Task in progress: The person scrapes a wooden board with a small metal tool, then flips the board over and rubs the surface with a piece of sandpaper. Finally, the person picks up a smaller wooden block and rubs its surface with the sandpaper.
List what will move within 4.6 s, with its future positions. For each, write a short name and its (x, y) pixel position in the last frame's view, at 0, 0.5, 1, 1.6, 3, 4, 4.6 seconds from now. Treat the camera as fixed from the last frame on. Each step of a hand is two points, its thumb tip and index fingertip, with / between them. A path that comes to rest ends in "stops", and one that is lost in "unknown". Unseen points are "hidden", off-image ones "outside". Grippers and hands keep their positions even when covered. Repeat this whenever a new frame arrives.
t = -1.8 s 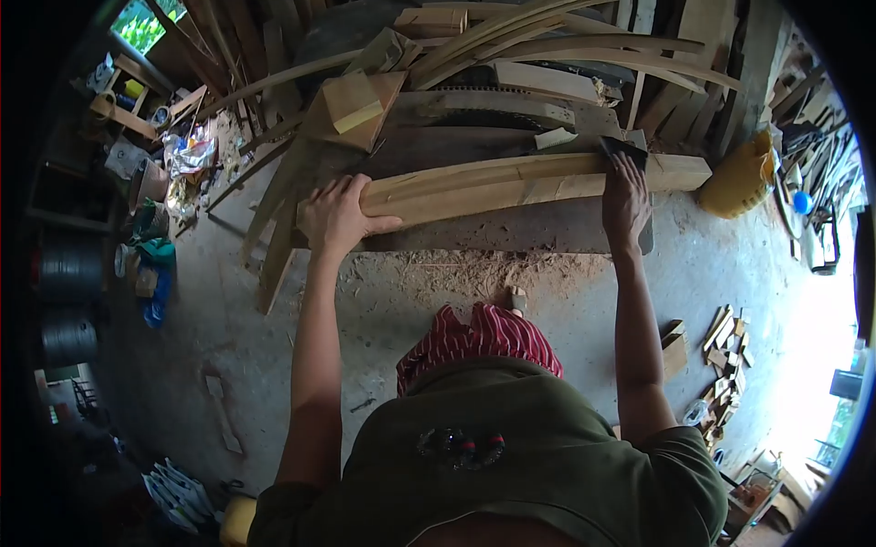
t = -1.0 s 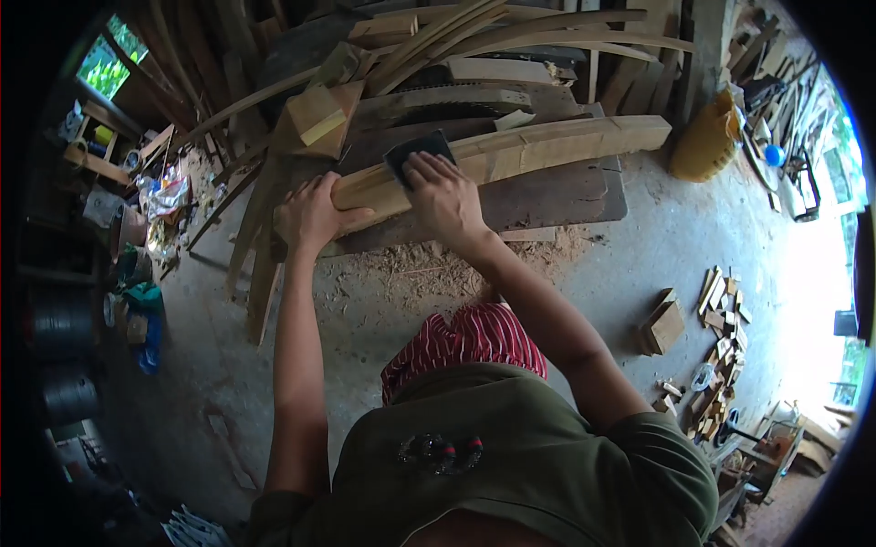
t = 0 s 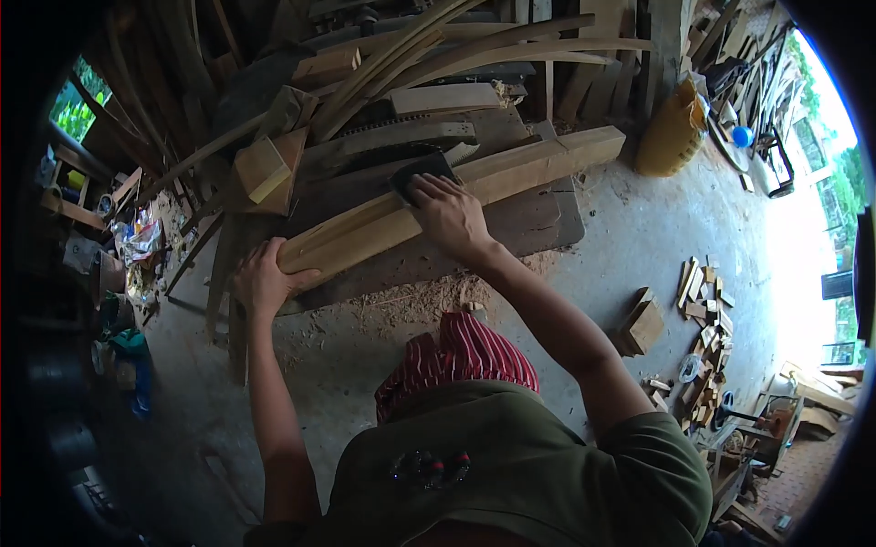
long wooden board: (445, 196) (453, 193) (472, 190) (482, 186) (436, 205) (375, 228) (354, 243)
dark sandpaper piece: (424, 179) (579, 128) (505, 150) (573, 131) (573, 138) (369, 200) (336, 214)
left hand: (319, 276)/(283, 243) (367, 250)/(332, 194) (433, 226)/(396, 200) (433, 227)/(396, 201) (432, 229)/(391, 204) (281, 291)/(251, 270) (281, 293)/(247, 270)
right hand: (437, 192)/(430, 180) (565, 136)/(567, 125) (519, 165)/(513, 152) (578, 151)/(570, 135) (558, 164)/(559, 141) (371, 228)/(352, 217) (344, 246)/(322, 231)

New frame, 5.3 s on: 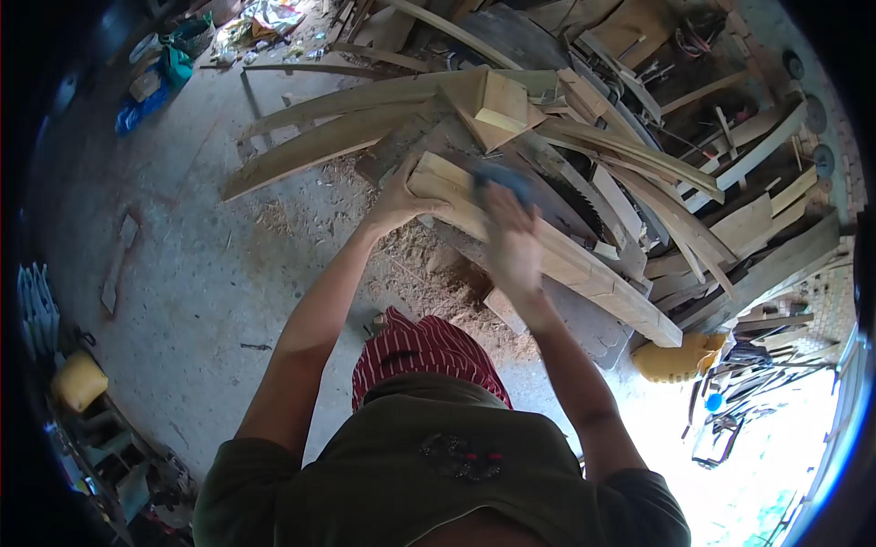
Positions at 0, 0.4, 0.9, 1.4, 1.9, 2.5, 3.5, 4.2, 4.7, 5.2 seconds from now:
long wooden board: (547, 249) (543, 246) (544, 247) (542, 247) (537, 245) (532, 243) (551, 257) (550, 248) (566, 261) (569, 261)
dark sandpaper piece: (504, 189) (499, 194) (432, 155) (433, 152) (590, 247) (574, 238) (435, 167) (615, 262) (480, 187) (554, 229)
left hand: (448, 205)/(432, 155) (448, 212)/(430, 162) (437, 209)/(428, 170) (440, 207)/(425, 162) (445, 216)/(430, 174) (444, 220)/(429, 175) (423, 215)/(413, 181) (448, 209)/(435, 168) (438, 202)/(427, 164) (445, 202)/(439, 177)
right hand: (483, 222)/(485, 189) (493, 239)/(488, 204) (440, 204)/(427, 166) (427, 197)/(421, 156) (574, 260)/(570, 238) (560, 249)/(559, 233) (438, 205)/(436, 167) (600, 265)/(603, 255) (476, 223)/(476, 190) (552, 253)/(552, 229)

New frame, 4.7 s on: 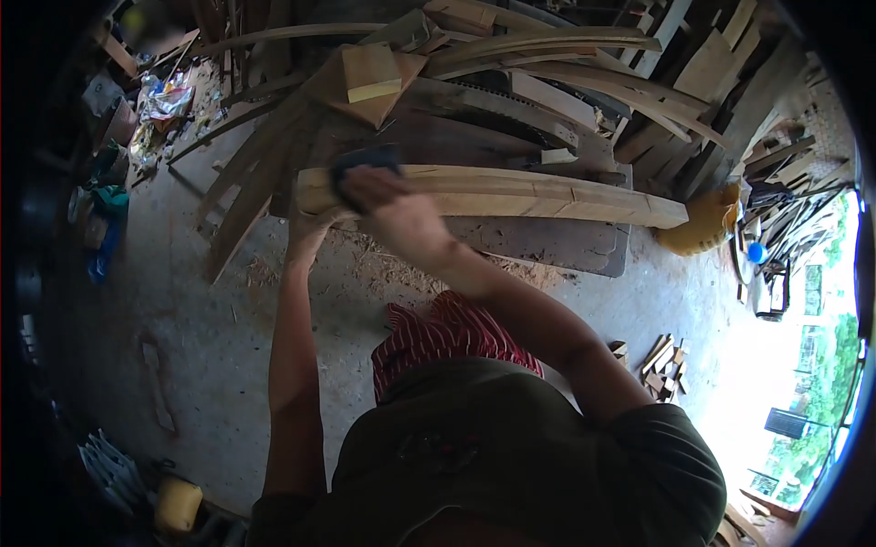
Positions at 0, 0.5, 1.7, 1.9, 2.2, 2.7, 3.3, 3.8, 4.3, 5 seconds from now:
long wooden board: (506, 193) (510, 191) (471, 190) (490, 192) (487, 197) (508, 199) (513, 228) (517, 245) (514, 210) (549, 208)
dark sandpaper piece: (364, 175) (468, 171) (498, 157) (327, 158) (425, 173) (496, 180) (652, 218) (643, 249) (606, 199) (594, 212)
left hand: (346, 206)/(320, 176) (348, 204)/(334, 182) (351, 206)/(322, 171) (351, 204)/(323, 171) (349, 207)/(323, 176) (348, 213)/(327, 187) (326, 253)/(312, 212) (296, 267)/(305, 257) (309, 198)/(287, 199) (478, 186)/(466, 170)
right hand: (381, 210)/(360, 180) (478, 196)/(466, 172) (478, 183)/(472, 158) (334, 193)/(315, 164) (428, 209)/(411, 182) (495, 212)/(483, 184) (642, 223)/(643, 214) (624, 251)/(639, 237) (591, 215)/(594, 192) (597, 230)/(597, 204)

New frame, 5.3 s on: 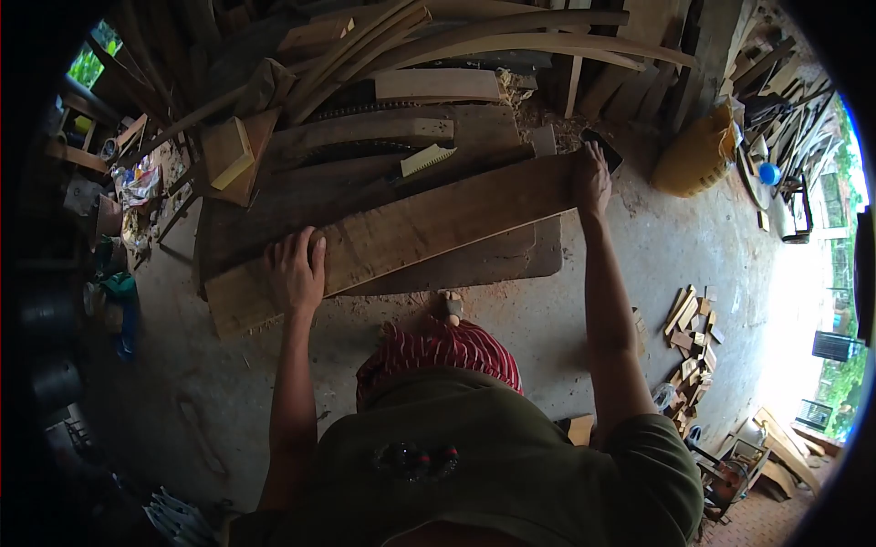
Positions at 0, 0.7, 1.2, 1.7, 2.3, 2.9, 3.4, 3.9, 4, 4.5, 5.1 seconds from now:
long wooden board: (422, 226) (430, 226) (432, 224) (431, 225) (420, 227) (403, 232) (393, 237) (393, 240) (395, 240) (400, 236) (404, 233)
dark sandpaper piece: (601, 150) (559, 165) (592, 144) (596, 136) (569, 146) (517, 161) (484, 175) (492, 173) (409, 210) (490, 218) (584, 195)
right hand: (577, 159)/(581, 141) (559, 182)/(557, 153) (575, 155)/(575, 138) (573, 142)/(573, 138) (560, 159)/(557, 144) (508, 185)/(502, 162) (479, 198)/(473, 173) (478, 198)/(477, 169) (421, 233)/(409, 205) (495, 237)/(491, 207) (568, 214)/(572, 189)

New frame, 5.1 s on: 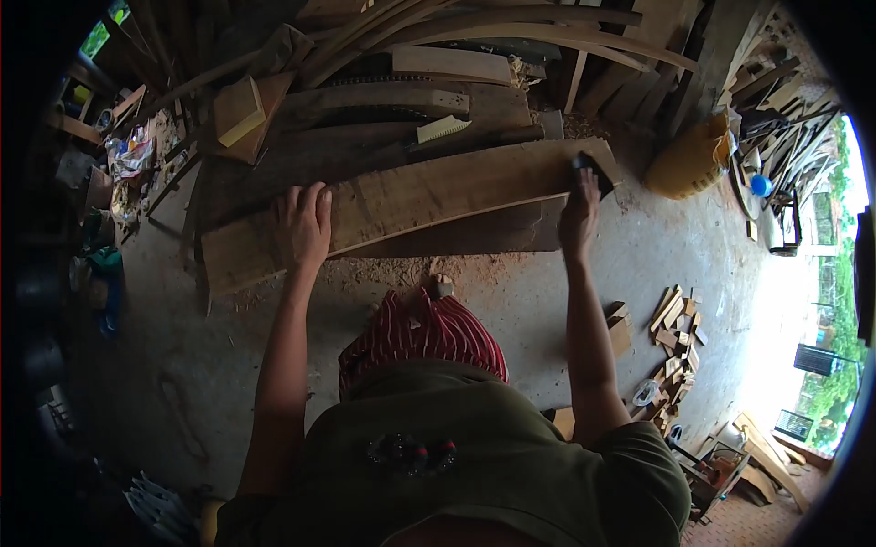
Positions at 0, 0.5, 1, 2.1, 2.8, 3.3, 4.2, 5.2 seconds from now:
long wooden board: (418, 196) (424, 193) (420, 195) (379, 207) (370, 210) stops
dark sandpaper piece: (591, 175) (628, 164) (608, 169) (501, 149) (525, 137) (543, 140) (389, 209) (313, 191)
left hand: (327, 194)/(321, 184) (330, 193)/(322, 184) (329, 195)/(319, 184) (319, 197)/(315, 190) (262, 209)/(258, 203) (254, 213)/(252, 212) (255, 215)/(252, 210) (204, 263)/(208, 257)
right hand: (574, 192)/(579, 168) (620, 169)/(624, 155) (597, 180)/(601, 160) (495, 175)/(485, 147) (504, 162)/(501, 139) (520, 160)/(515, 140) (412, 241)/(383, 218) (335, 214)/(312, 194)

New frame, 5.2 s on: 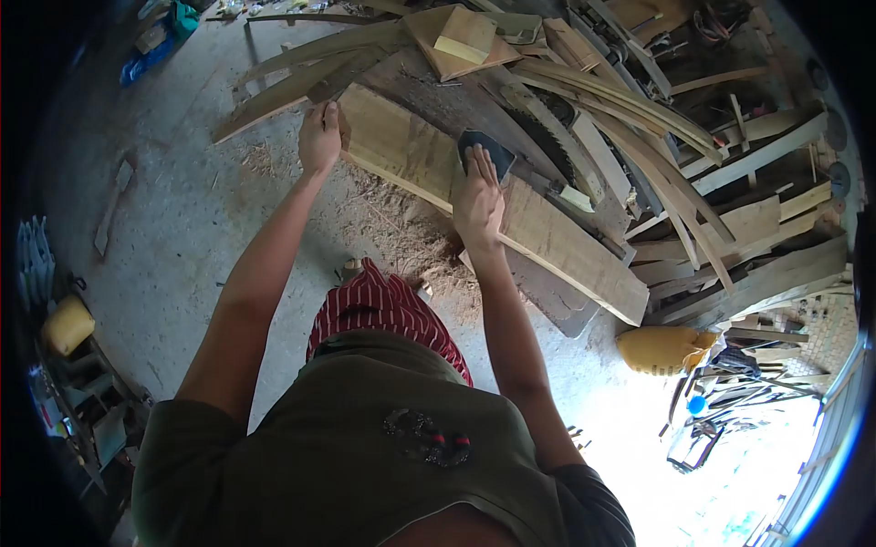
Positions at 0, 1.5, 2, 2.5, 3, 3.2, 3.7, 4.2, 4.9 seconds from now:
long wooden board: (495, 205) (446, 174) (444, 177) (456, 182) (465, 187) (478, 190) (483, 192) stops
dark sandpaper piece: (485, 155) (373, 72) (389, 110) (403, 156) (395, 158) (326, 117) (382, 83) (380, 76) (368, 111)
left hand: (332, 103)/(333, 102) (323, 99)/(331, 89) (327, 121)/(333, 104) (296, 125)/(333, 119) (287, 127)/(334, 120) (287, 129)/(330, 125) (323, 122)/(337, 114) (327, 123)/(338, 117) (320, 120)/(335, 110)
right hand: (482, 185)/(482, 155) (364, 94)/(372, 75) (383, 141)/(378, 113) (401, 195)/(384, 157) (395, 191)/(371, 154) (337, 154)/(319, 124) (376, 119)/(369, 91) (373, 106)/(366, 83) (367, 133)/(360, 103)

